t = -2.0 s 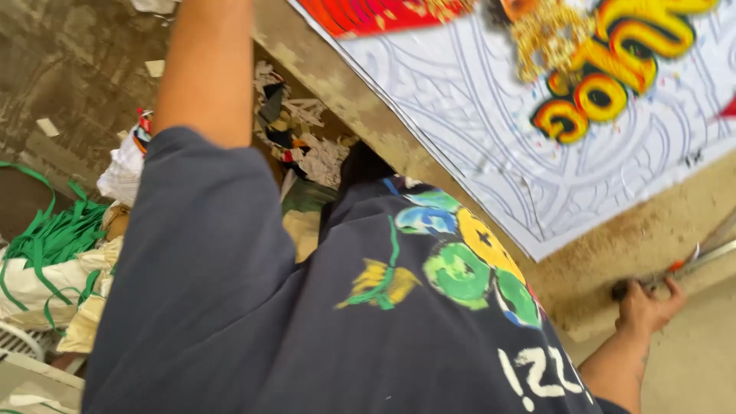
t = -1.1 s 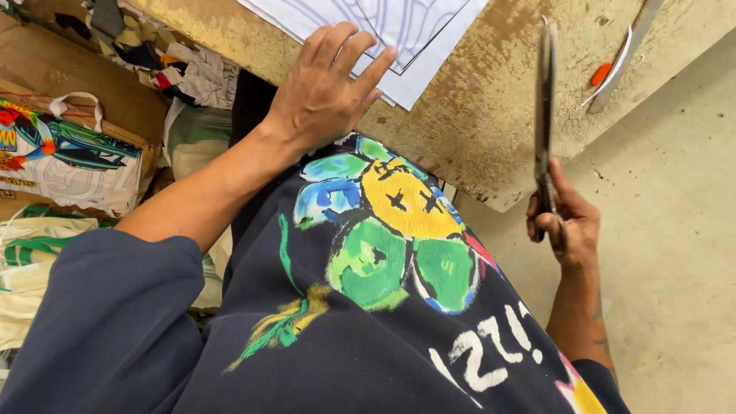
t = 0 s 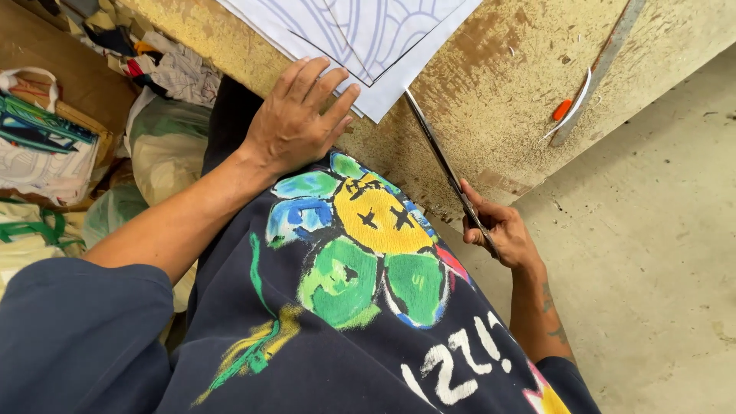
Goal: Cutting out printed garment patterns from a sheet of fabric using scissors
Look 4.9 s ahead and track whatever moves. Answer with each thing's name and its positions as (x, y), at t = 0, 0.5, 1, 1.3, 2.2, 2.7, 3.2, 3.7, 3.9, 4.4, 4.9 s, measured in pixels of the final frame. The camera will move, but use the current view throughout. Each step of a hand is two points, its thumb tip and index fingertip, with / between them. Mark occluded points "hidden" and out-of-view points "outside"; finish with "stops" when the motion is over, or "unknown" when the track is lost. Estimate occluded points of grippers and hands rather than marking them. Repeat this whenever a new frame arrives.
large metal scissors: (450, 175) (409, 142) (407, 137) (402, 130) (405, 118) (400, 101) (402, 85) (403, 64) (411, 60) (426, 27) outside
left hand: (353, 116)/(358, 84) (349, 104)/(358, 90) (353, 104)/(360, 90) (337, 104)/(359, 90) (338, 99)/(359, 94) (351, 94)/(353, 82) (352, 71)/(328, 30) (354, 75)/(326, 31) (355, 75)/(327, 30) (328, 45)/(324, 26) (312, 38)/(319, 29)
right hand: (463, 234)/(461, 186) (428, 213)/(431, 169) (429, 209)/(432, 171) (423, 205)/(429, 164) (424, 184)/(423, 136) (421, 167)/(420, 122) (429, 153)/(427, 112) (447, 133)/(431, 99) (462, 123)/(438, 91) (486, 80)/(466, 51) (514, 30)/outside

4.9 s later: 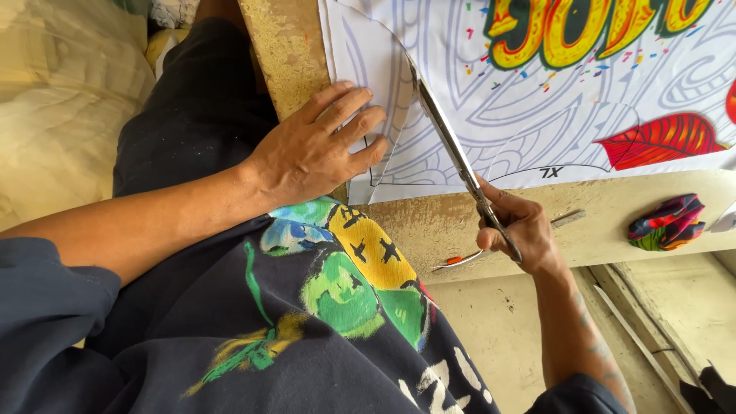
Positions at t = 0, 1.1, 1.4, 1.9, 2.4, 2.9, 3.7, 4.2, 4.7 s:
large metal scissors: (460, 163) (518, 108) (515, 89) (448, 108) (377, 146) (362, 100) (369, 152) (366, 154) (361, 165)
white Sinulog printed fabric panel: (558, 75) (558, 75) (558, 75) (558, 75) (558, 75) (558, 75) (579, 71) (568, 58) (593, 71)
curved white fabric scrap: (366, 75) (384, 99) (381, 93) (338, 100) hidden hidden hidden hidden hidden
left hand: (364, 135)/(377, 139) (364, 129)/(378, 138) (367, 130)/(378, 135) (332, 132)/(333, 139) (239, 20)/(232, 5) outside outside outside outside
right hand: (481, 243)/(476, 179) (604, 151)/(529, 109) (574, 145)/(545, 84) (491, 202)/(488, 112) (376, 232)/(387, 160) (363, 190)/(370, 117) (375, 236)/(372, 171) stops

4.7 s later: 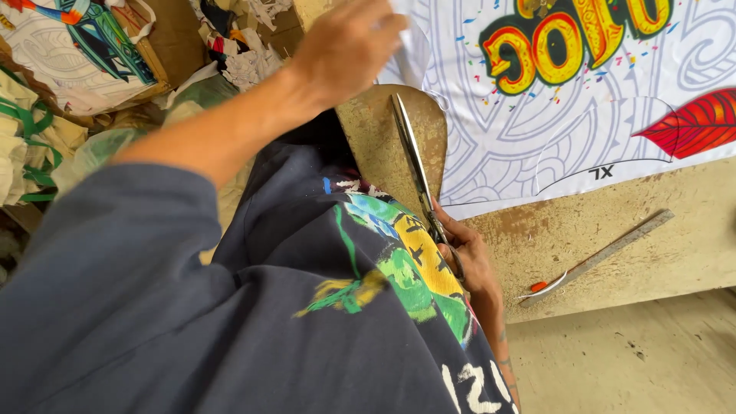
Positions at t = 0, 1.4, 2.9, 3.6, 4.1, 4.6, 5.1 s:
large metal scissors: (423, 193) (397, 128) (374, 27) outside outside outside outside
white Sinulog printed fabric panel: (569, 75) outside outside outside outside outside outside
thin white fabric strip: hidden hidden (352, 17) outside outside outside outside
left hand: (390, 33)/(400, 28) (375, 62)/(371, 72) (359, 74)/(359, 83) (363, 84)/(360, 94) (371, 97)/(367, 105) outside outside
right hand: (439, 246)/(431, 202) (387, 191)/(407, 146) (362, 90)/(387, 52) (338, 23)/outside outside outside outside

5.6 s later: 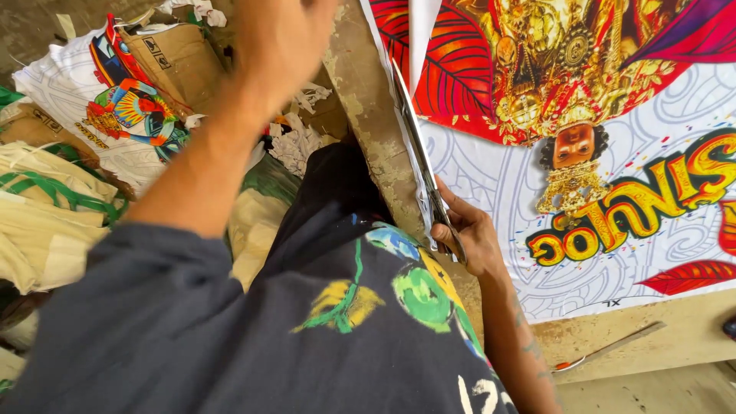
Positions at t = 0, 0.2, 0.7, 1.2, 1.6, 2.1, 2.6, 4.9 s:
large metal scissors: (424, 167) (420, 145) (414, 122) (410, 106) (405, 75) (396, 45) outside outside
thin white fabric strip: (412, 161) (411, 152) (406, 143) (407, 137) (406, 128) (403, 119) (402, 109) hidden
left hand: outside (379, 68)/(376, 72) (384, 50)/(381, 57) (378, 56)/(381, 63) (385, 54)/(381, 62) (381, 55)/(382, 62) (386, 47)/(382, 64) outside
right hand: (434, 229)/(434, 181) (434, 210)/(429, 164) (421, 183)/(426, 135) (413, 170)/(424, 121) (405, 136)/(415, 90) (392, 118)/(412, 63) (380, 50)/(396, 6) outside

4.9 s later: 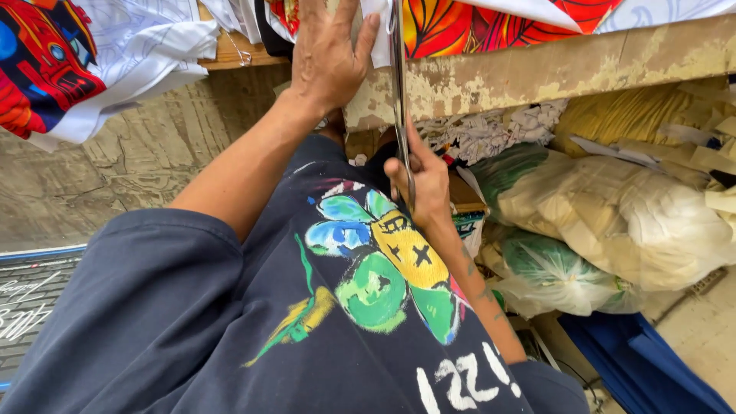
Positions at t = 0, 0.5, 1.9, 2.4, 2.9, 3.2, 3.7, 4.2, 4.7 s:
large metal scissors: (400, 103) (395, 69) outside outside outside outside outside outside outside
left hand: (377, 14)/outside (377, 17)/outside outside unknown
right hand: (388, 160)/(410, 117) (375, 141)/(407, 96) (365, 11)/outside outside outside outside outside outside outside

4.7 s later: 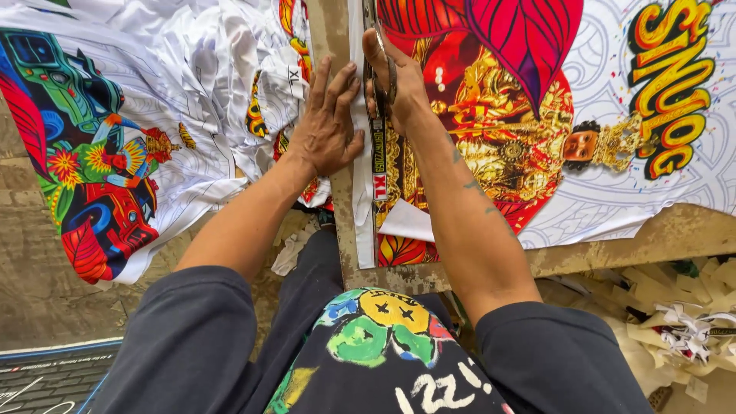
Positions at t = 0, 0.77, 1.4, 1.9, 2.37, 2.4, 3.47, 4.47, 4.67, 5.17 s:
large metal scissors: (377, 34) (327, 128) (579, 335) (654, 302) (717, 287) (716, 285) (698, 259) (708, 230) (706, 231) (708, 220)
wide white fabric strip: (361, 144) (365, 149) (367, 243) hidden hidden hidden hidden hidden hidden hidden
left hand: (363, 131)/(357, 73) (368, 119)/(368, 68) (426, 304)/(418, 294) (615, 264)/(608, 247) (685, 163)/(698, 171) (688, 163)/(702, 167) unknown
right hand: (371, 37)/(365, 34) (347, 151)/(339, 88) (569, 358)/(578, 341) (633, 324)/(649, 306) (718, 318)/(704, 291) (718, 318)/(703, 291) (698, 301)/(694, 270) (697, 266)/(705, 238) (695, 262)/(708, 236) (709, 243)/(708, 222)

